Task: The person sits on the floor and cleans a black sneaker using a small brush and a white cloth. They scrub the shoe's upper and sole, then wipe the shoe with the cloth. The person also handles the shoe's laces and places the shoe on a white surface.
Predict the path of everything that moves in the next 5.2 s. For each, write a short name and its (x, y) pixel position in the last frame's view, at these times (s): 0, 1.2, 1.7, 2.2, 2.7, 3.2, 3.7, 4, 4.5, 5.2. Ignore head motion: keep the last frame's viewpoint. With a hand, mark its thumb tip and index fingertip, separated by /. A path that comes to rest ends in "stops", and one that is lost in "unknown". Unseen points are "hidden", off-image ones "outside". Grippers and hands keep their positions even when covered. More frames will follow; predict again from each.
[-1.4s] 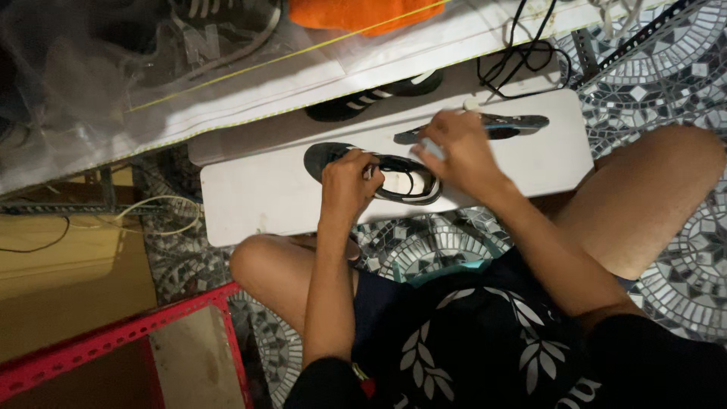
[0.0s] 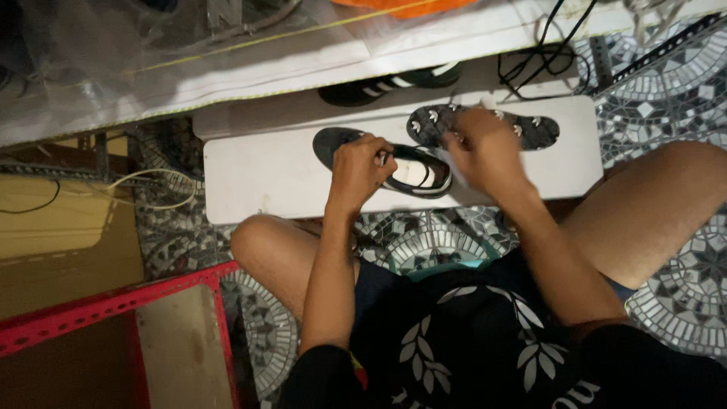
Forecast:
black patterned insole: (484, 128) (483, 127) (483, 127) (482, 130) (489, 125) (552, 123) (620, 142) (595, 120) (476, 167) (432, 167)
right hand: (447, 137)/(456, 134) (399, 185)/(411, 166) (424, 232)/(433, 238) (467, 164)/(471, 103) (465, 150)/(487, 97) (511, 143)/(529, 89) (562, 138)/(577, 117) (568, 142)/(581, 106) (440, 172)/(439, 172) (434, 195)/(424, 152)

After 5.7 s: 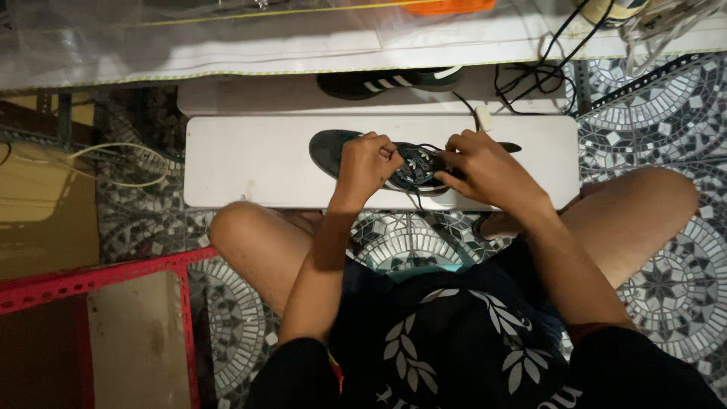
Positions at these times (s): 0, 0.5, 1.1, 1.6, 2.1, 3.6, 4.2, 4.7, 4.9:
right hand: (441, 179)/(444, 165) (432, 184)/(433, 157) (418, 165)/(421, 155) (430, 177)/(431, 156) (418, 163)/(418, 163) (434, 177)/(436, 165) (433, 172)/(440, 167) (451, 160)/(445, 152) (466, 154)/(459, 147)

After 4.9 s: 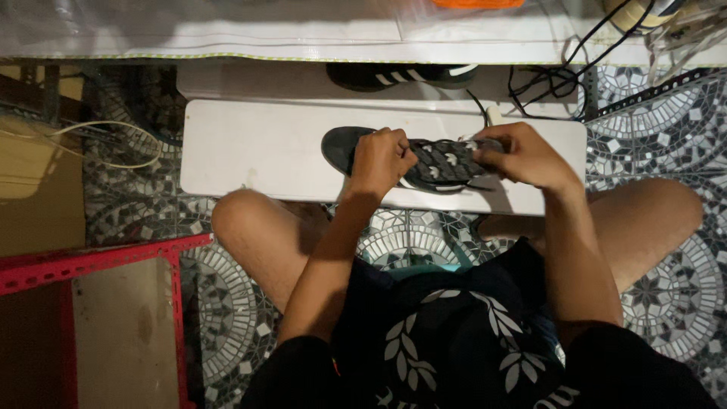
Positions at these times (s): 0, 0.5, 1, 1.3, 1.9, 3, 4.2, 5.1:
left hand: (408, 154)/(404, 151) (418, 155)/(418, 150) (426, 157)/(426, 143) (419, 131)/(412, 134) (421, 133)/(413, 140) (421, 133)/(413, 140) (349, 143)/(341, 156) (424, 162)/(416, 161)
right hand: (480, 156)/(473, 148) (468, 177)/(460, 157) (448, 174)/(444, 147) (448, 180)/(447, 149) (450, 200)/(443, 149) (455, 169)/(450, 158) (435, 171)/(433, 169) (433, 170)/(437, 168)

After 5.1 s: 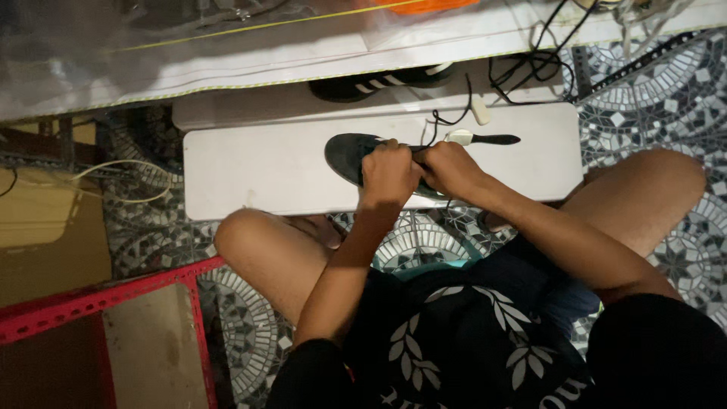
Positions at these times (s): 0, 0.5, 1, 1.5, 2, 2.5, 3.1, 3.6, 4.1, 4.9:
black patterned insole: hidden hidden (425, 168) (438, 175) (436, 176) (449, 174) (437, 176) stops
left hand: (410, 164)/(403, 165) (417, 158)/(405, 166) (408, 165)/(400, 163) (424, 163)/(410, 169) (418, 168)/(402, 175) (453, 187)/(438, 195) (293, 115)/(306, 123) (367, 185)/(354, 148) stops
right hand: (421, 171)/(425, 169) (425, 173)/(429, 173) (434, 177)/(436, 158) (450, 169)/(458, 170) (460, 191)/(459, 180) (464, 179)/(458, 171) (468, 174)/(461, 165) (469, 167)/(469, 161) (465, 157)/(463, 156) (463, 157)/(464, 153)

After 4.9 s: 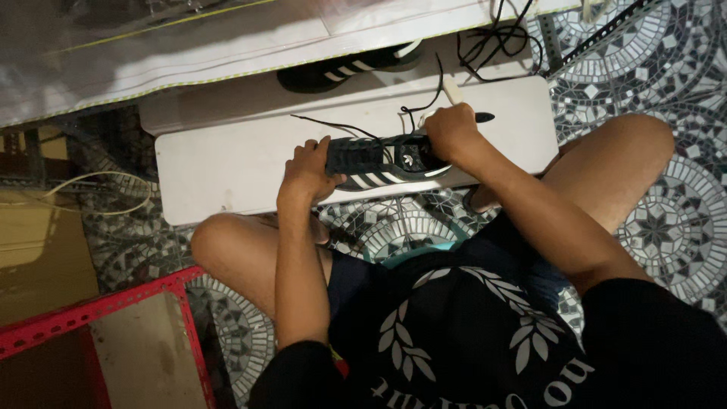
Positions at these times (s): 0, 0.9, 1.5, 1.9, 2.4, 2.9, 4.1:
black patterned insole: (412, 157) hidden hidden hidden hidden hidden (421, 177)
left hand: (343, 179)/(327, 138) (351, 181)/(313, 172) (353, 181)/(315, 168) (347, 179)/(311, 164) (349, 179)/(311, 163) (347, 176)/(317, 132) (394, 168)/(377, 167)
right hand: (440, 138)/(441, 135) (403, 163)/(410, 172) (395, 141)/(394, 144) (389, 149)/(391, 149) (367, 144)/(360, 148) (381, 170)/(394, 179) (430, 145)/(451, 143)

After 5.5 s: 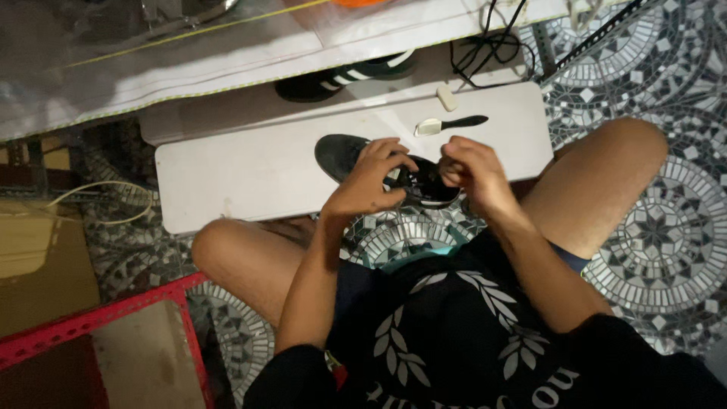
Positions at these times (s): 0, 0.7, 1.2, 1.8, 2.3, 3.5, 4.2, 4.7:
black sneaker with white stripes: (389, 172) (389, 172) (390, 164) (377, 159) stops
black patterned insole: (423, 184) (424, 184) hidden hidden (397, 161) hidden (404, 162) (411, 157)
left hand: (404, 196)/(412, 172) (406, 172)/(389, 167) (399, 167)/(386, 170) (384, 154)/(374, 158) (386, 156)/(376, 159) stops
right hand: (448, 145)/(452, 162) (483, 142)/(488, 163) (410, 173)/(414, 176) (412, 139)/(406, 116) (410, 154)/(408, 152) (399, 152)/(403, 144) (427, 162)/(426, 152) (458, 151)/(459, 149)

